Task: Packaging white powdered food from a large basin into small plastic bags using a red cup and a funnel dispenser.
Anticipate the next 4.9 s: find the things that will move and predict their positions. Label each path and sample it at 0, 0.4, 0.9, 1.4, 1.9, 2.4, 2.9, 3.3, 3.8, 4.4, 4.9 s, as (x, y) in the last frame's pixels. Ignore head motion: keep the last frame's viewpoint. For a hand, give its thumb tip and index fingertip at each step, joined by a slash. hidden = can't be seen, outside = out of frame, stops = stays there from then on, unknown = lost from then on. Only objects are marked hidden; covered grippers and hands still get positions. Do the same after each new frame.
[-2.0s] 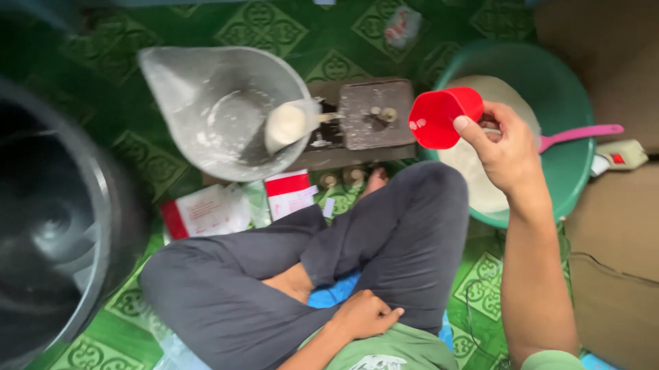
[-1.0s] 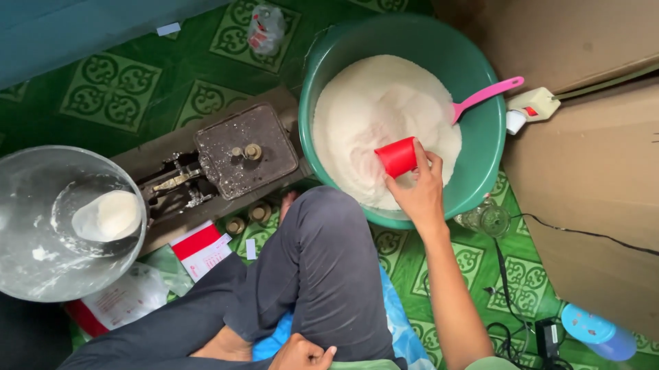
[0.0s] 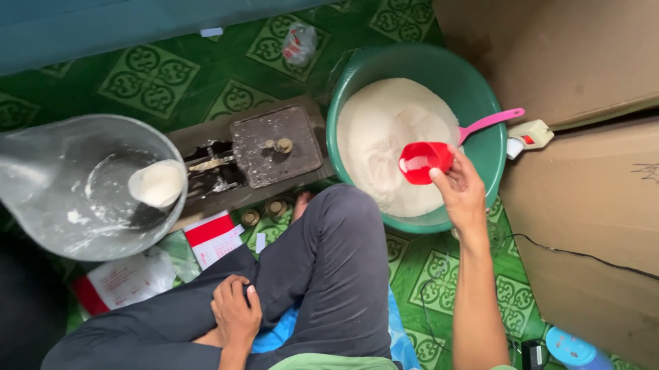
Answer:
red plastic cup: (425, 161) (377, 140) (203, 149) (168, 162) (157, 164) (158, 164) (174, 159) (181, 161) (164, 166) (190, 156) (203, 153)
right hand: (433, 176)/(448, 148) (392, 157)/(406, 116) (216, 174)/(219, 113) (181, 194)/(173, 133) (169, 199)/(160, 139) (173, 200)/(161, 142) (184, 187)/(184, 130) (191, 192)/(187, 134) (176, 201)/(168, 143) (198, 184)/(205, 127) (200, 179)/(217, 119)

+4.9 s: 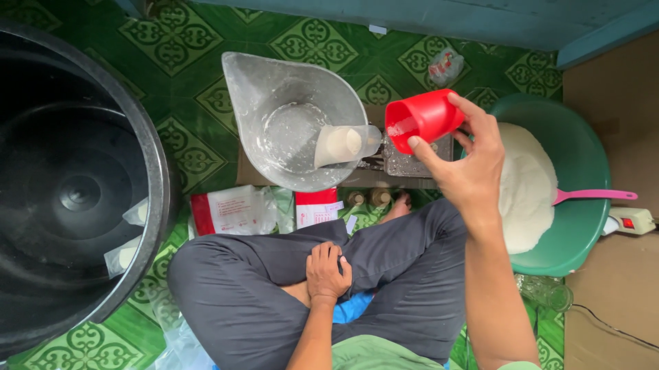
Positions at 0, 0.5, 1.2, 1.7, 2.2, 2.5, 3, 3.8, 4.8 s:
red plastic cup: (423, 120) (394, 123) (404, 121) (424, 122) (439, 128) (472, 139) (542, 181) (525, 162) (385, 121)
right hand: (409, 142)/(453, 95) (376, 153)/(414, 104) (395, 143)/(433, 97) (417, 141)/(456, 99) (432, 143)/(468, 106) (471, 151)/(503, 120) (547, 196)/(570, 177) (528, 180)/(555, 154) (372, 155)/(401, 103)

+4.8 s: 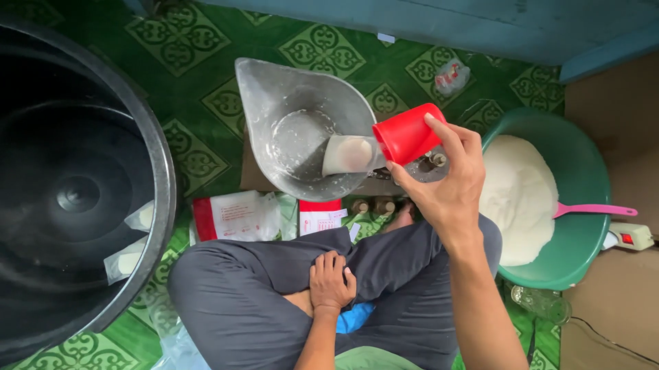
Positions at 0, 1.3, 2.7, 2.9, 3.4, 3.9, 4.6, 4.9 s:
red plastic cup: (409, 135) (531, 192) (507, 216) stops
small bag of white powder: (350, 154) (350, 154) (350, 154) (350, 154) (346, 150) (344, 151) (334, 147) (316, 151)
right hand: (394, 168)/(429, 118) (553, 203)/(599, 192) (395, 158)/(407, 132) (383, 140)/(388, 123) (380, 137)/(381, 135) (380, 137)/(380, 134) (353, 137)/(354, 139) (336, 141)/(334, 142)

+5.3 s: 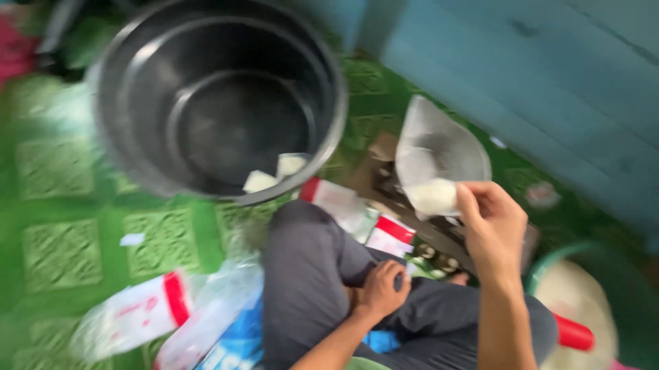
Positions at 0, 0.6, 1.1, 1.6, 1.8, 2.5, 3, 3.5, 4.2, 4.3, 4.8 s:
small bag of white powder: (433, 197) (263, 277) (182, 307) (87, 286) (95, 239) (212, 184) (226, 212) (224, 210) (222, 202) stops
left hand: (406, 276)/(403, 274) (226, 327)/(188, 271) (104, 349)/(105, 349) (43, 315)/(40, 312) (56, 245)/(53, 244) (198, 174)/(200, 177) (221, 195)/(220, 199) (220, 197)/(222, 200) (203, 197)/(208, 194) (201, 199)/(206, 195) (271, 242)/(278, 234)
right hand: (461, 193)/(460, 191) (274, 270)/(274, 270) (214, 285)/(220, 284) (308, 258)/(305, 245) (300, 266)/(294, 246) (302, 263)/(300, 248) (302, 262)/(301, 249) (301, 262)/(300, 248) (299, 259)/(296, 244) (298, 259)/(295, 243) (305, 263)/(297, 243)

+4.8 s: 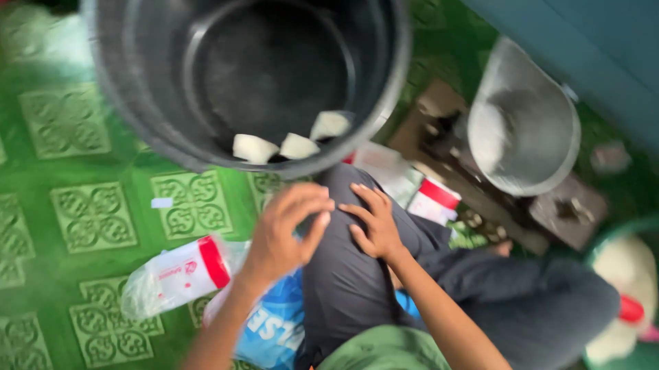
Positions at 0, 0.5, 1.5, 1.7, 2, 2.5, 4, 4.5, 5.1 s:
empty clear plastic bag: hidden hidden hidden (432, 215) (455, 235) (452, 273) (469, 254) (485, 263) (483, 261)
left hand: (327, 214)/(334, 205) (426, 335)/(428, 332) (430, 256)/(427, 255) (431, 256)/(428, 256) (432, 255)/(433, 255) (444, 251)/(441, 232) (484, 283)/(472, 267) (478, 278)/(483, 270) (495, 285)/(496, 270)
right hand: (351, 229)/(340, 207) (416, 252)/(419, 235) (404, 215)/(412, 205) (426, 209)/(428, 208) (469, 243)/(470, 230) (482, 297)/(478, 282) (474, 260)/(486, 275) (477, 267)/(488, 270) (498, 270)/(500, 270)

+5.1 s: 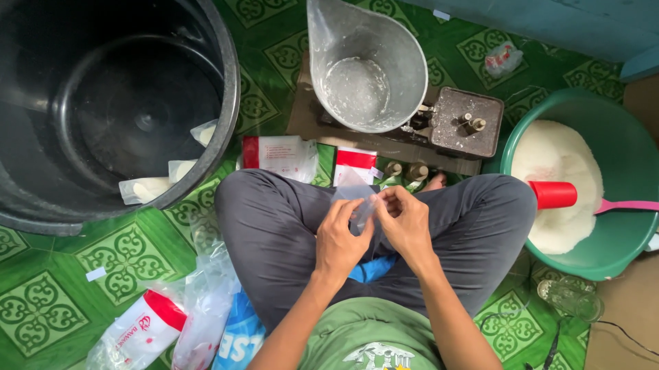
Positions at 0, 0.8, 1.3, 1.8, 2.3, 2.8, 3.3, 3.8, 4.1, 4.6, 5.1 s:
red plastic cup: (553, 194) (553, 194) (553, 194) (572, 185) (591, 177) (582, 181) (604, 182) (622, 160) (619, 158) (622, 157) (626, 157)
empty clear plastic bag: (355, 199) (364, 212) (401, 212) (527, 180) (532, 134) (525, 132) (526, 133) (522, 137) stops
left hand: (370, 217)/(364, 202) (351, 231)/(364, 229) (389, 231)/(408, 214) (514, 203)/(539, 182) (561, 159)/(580, 139) (566, 161)/(586, 141) (573, 166)/(584, 143) (570, 174)/(580, 143) stops
right hand: (375, 201)/(378, 201) (377, 216)/(378, 206) (417, 220)/(425, 215) (573, 179)/(593, 172) (573, 187)/(606, 167) (568, 186)/(598, 170) (616, 185)/(641, 173) (619, 163)/outside (607, 162)/outside (597, 161)/(654, 139) (594, 160)/(654, 137)

